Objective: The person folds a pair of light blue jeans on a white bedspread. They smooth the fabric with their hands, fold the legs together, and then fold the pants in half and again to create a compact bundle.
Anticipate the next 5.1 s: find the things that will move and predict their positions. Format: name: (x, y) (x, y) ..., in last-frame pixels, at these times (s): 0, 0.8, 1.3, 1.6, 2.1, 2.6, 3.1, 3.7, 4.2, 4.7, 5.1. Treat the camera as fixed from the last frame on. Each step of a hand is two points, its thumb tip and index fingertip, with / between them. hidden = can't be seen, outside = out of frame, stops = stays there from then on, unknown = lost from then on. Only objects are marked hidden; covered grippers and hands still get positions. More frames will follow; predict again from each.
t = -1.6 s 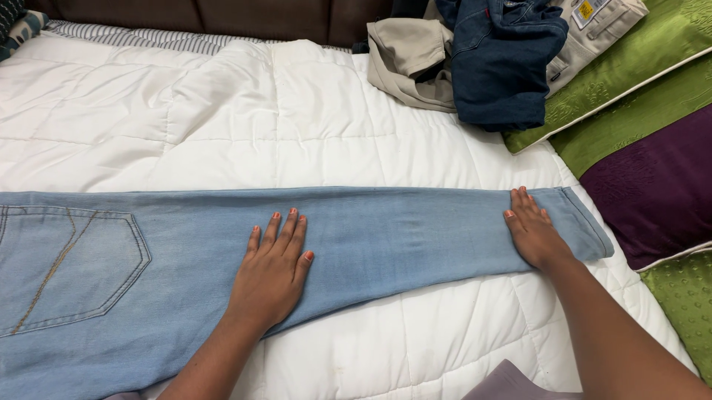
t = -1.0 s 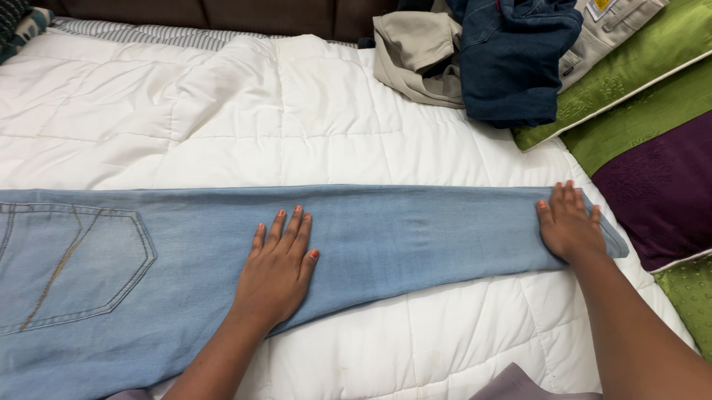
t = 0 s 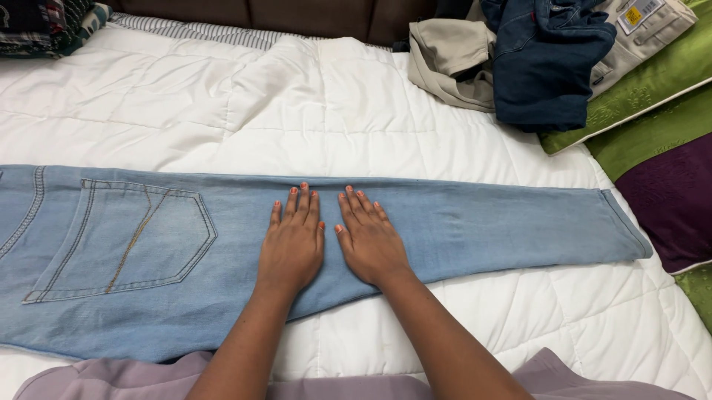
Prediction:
left hand: (320, 222)/(311, 193) (324, 218)/(319, 189) (324, 220)/(318, 190) (322, 220)/(317, 190) (323, 220)/(317, 190) (323, 220)/(318, 190) (324, 220)/(319, 189) (326, 217)/(320, 188) (323, 215)/(313, 183) (286, 211)/(280, 180) (180, 211)/(178, 176)
right hand: (339, 227)/(343, 195) (338, 222)/(348, 186) (379, 213)/(389, 182) (412, 207)/(422, 179) (463, 206)/(471, 180) (497, 205)/(507, 181) (534, 204)/(543, 182) (568, 199)/(581, 177) (431, 199)/(456, 162) (332, 227)/(339, 193) (331, 228)/(337, 195)

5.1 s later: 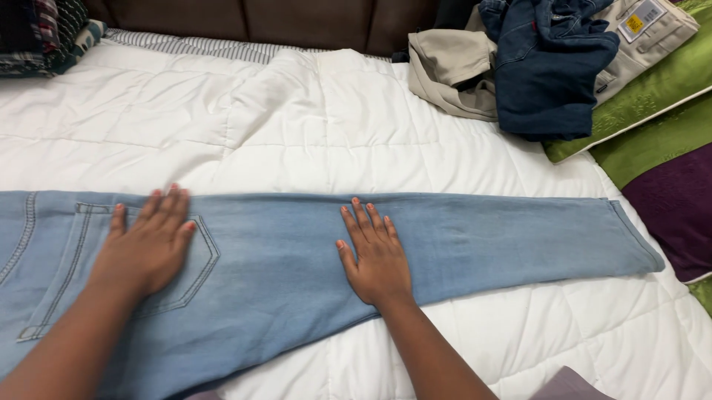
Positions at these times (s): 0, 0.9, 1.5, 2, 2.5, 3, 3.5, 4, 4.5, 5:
left hand: (188, 226)/(185, 191) (68, 225)/(38, 194) (364, 240)/(358, 207) (362, 239)/(356, 206) (330, 237)/(325, 203) (312, 237)/(306, 203) (350, 234)/(333, 201) (379, 246)/(369, 212) (355, 249)/(345, 216) (393, 242)/(376, 209)
right hand: (340, 243)/(345, 209) (342, 239)/(347, 205) (365, 242)/(373, 207) (368, 242)/(372, 206) (390, 235)/(395, 204) (463, 226)/(471, 200) (441, 221)/(455, 192) (432, 237)/(437, 206) (473, 233)/(478, 207) (482, 226)/(488, 197)

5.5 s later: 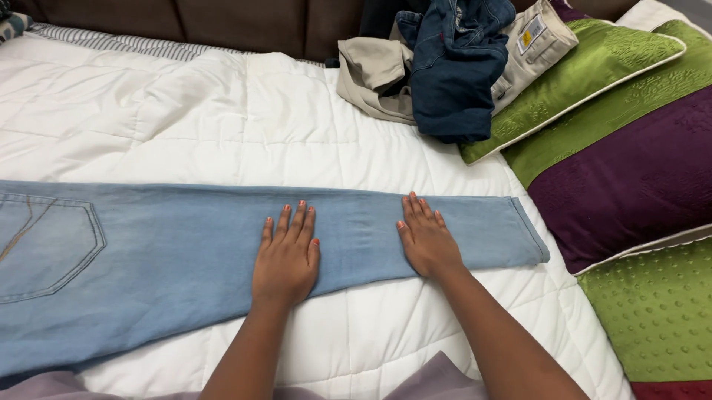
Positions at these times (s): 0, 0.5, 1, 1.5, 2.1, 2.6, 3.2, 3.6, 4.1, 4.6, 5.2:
left hand: (315, 241)/(309, 210) (316, 242)/(311, 209) (320, 239)/(312, 208) (321, 239)/(313, 208) (317, 241)/(310, 210) (315, 240)/(309, 209) (316, 242)/(310, 209) (315, 243)/(309, 209) (315, 242)/(308, 208) (312, 241)/(305, 207) (295, 234)/(287, 204)
right hand: (401, 224)/(407, 198) (437, 221)/(443, 197) (463, 219)/(472, 197) (482, 214)/(495, 195) (515, 216)/(532, 232) (525, 207)/(533, 229) (512, 194)/(524, 206) (512, 193)/(521, 209) (515, 191)/(527, 210) (540, 203)/(539, 216) (387, 210)/(398, 192)

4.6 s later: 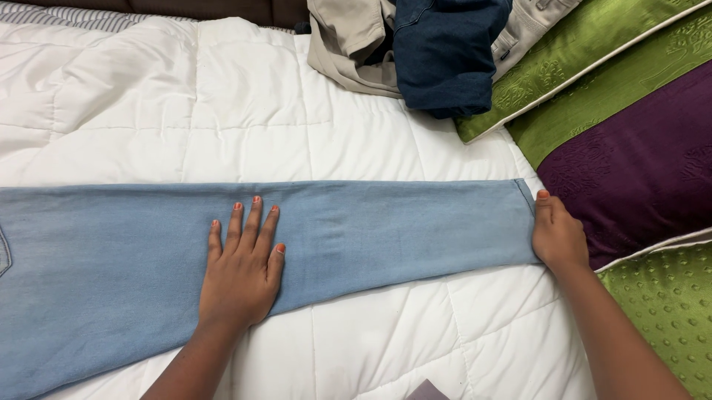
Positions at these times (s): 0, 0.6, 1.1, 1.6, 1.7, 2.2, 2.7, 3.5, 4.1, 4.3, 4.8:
light blue jeans: (138, 272) (153, 279) stops
left hand: (279, 248)/(271, 209) (258, 242)/(250, 207) (224, 250)/(212, 211) (163, 260)/(152, 222) (153, 262)/(143, 225) (138, 265)/(128, 222) (138, 265)/(130, 221) (287, 245)/(276, 208) (289, 247)/(279, 211) stops
right hand: (542, 191)/(540, 204) (364, 209)/(377, 187) (247, 247)/(265, 208) (323, 234)/(339, 204) (340, 231)/(355, 203) (411, 222)/(421, 198) (460, 218)/(471, 195) (334, 219)/(345, 187) (425, 209)/(439, 185) (442, 214)/(454, 189) (494, 203)/(489, 196)

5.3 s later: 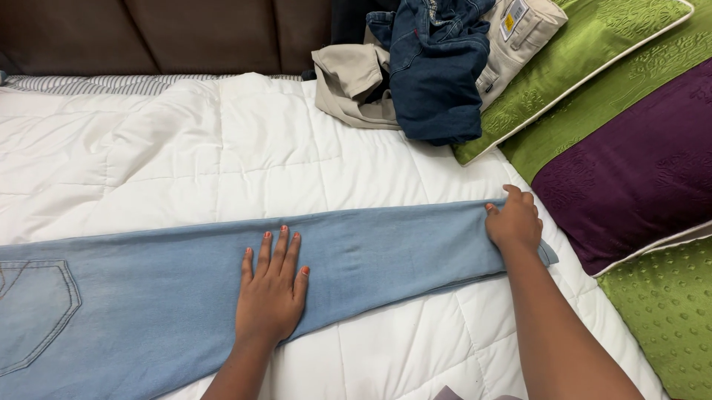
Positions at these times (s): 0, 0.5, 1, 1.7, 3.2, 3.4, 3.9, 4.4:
left hand: (304, 270)/(293, 236) (303, 269)/(292, 235) (305, 262)/(291, 228) (334, 259)/(315, 228) (297, 262)/(292, 231) (290, 262)/(285, 230) (256, 270)/(248, 236) (208, 279)/(203, 241)
right hand: (490, 208)/(507, 190) (510, 208)/(524, 210) (399, 212)/(429, 184) (382, 235)/(390, 207) (367, 232)/(378, 205) (390, 229)/(402, 204) (293, 268)/(303, 228) (349, 247)/(357, 217)

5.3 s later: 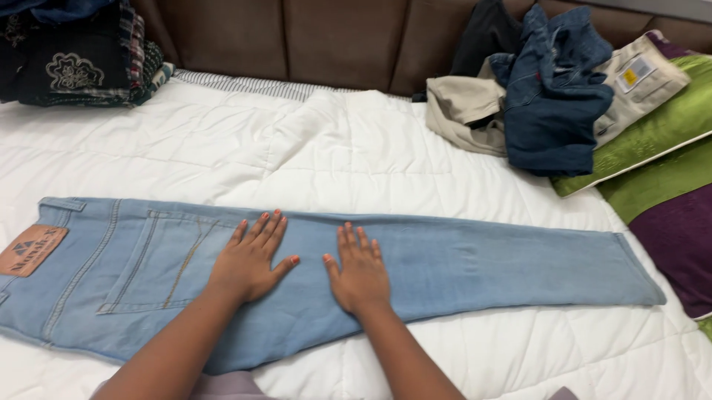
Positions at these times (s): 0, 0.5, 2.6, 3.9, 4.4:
light blue jeans: (332, 276) (332, 276) (298, 248) (298, 297) (295, 302)
left hand: (297, 259)/(282, 218) (212, 243)/(209, 209) unknown
right hand: (324, 256)/(341, 228) (234, 259)/(251, 222) (694, 218)/(684, 206) (655, 264)/(656, 279) (644, 246)/(662, 259)

